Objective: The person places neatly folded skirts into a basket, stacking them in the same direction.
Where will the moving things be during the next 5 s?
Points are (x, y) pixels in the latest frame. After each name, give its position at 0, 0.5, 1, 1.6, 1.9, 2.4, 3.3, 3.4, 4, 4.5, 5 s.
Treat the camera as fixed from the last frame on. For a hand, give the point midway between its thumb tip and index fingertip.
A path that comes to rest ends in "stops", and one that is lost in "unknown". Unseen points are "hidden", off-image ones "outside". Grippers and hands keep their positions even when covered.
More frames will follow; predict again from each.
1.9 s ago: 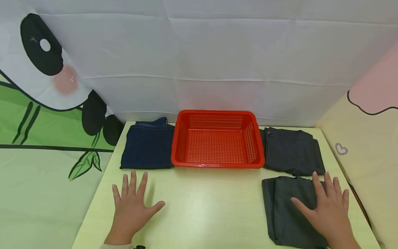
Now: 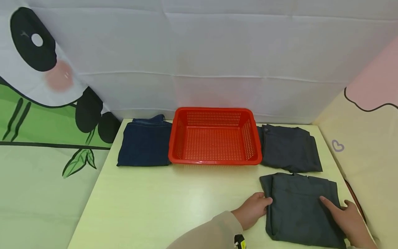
folded grey-green pleated skirt: (302, 209) (307, 213) (305, 214) (298, 214) (291, 213) (267, 209) (238, 208) (236, 207) (218, 208) (218, 209) (220, 207)
left hand: (263, 197) (277, 209) (274, 209) (269, 206) (264, 204) (239, 197) (210, 195) (207, 195) (190, 197) stops

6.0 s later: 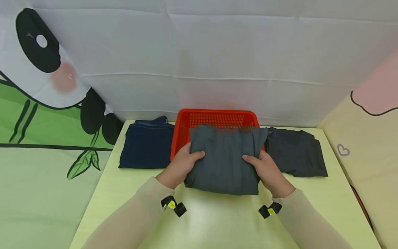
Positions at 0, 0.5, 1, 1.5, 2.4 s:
folded grey-green pleated skirt: (225, 160) (219, 134) (216, 140) stops
left hand: (198, 145) (195, 124) (194, 134) (193, 139) (183, 132)
right hand: (238, 149) (230, 125) (227, 136) (230, 144) (240, 134)

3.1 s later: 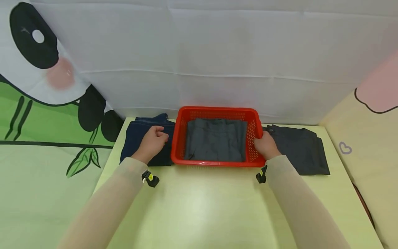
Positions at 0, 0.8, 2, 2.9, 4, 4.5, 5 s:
folded blue denim skirt: (147, 141) (147, 141) (148, 142) (148, 144) (145, 165) (146, 179) (148, 195)

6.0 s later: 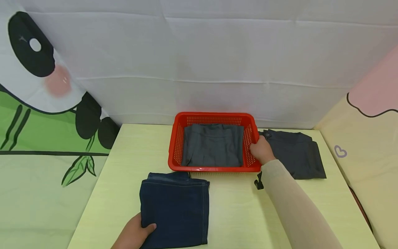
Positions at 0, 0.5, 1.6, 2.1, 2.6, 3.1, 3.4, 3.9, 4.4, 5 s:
folded blue denim skirt: (175, 211) (194, 210) (221, 210) (221, 210) (221, 209) (220, 210) (219, 210) (219, 211) (218, 212) (220, 206)
left hand: (149, 218) (168, 217) (196, 214) stops
right hand: (248, 142) (247, 142) (246, 142) (255, 154) (252, 185) (235, 199) (230, 200) (224, 204) (225, 207) (230, 200)

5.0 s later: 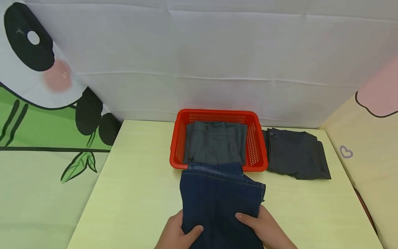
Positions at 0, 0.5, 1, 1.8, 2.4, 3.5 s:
folded blue denim skirt: (222, 206) (224, 176) (224, 143) (220, 141) stops
left hand: (198, 215) (199, 182) (198, 145) (193, 147) (193, 148) (179, 131)
right hand: (232, 200) (232, 171) (230, 139) (231, 142) (232, 143) (253, 142)

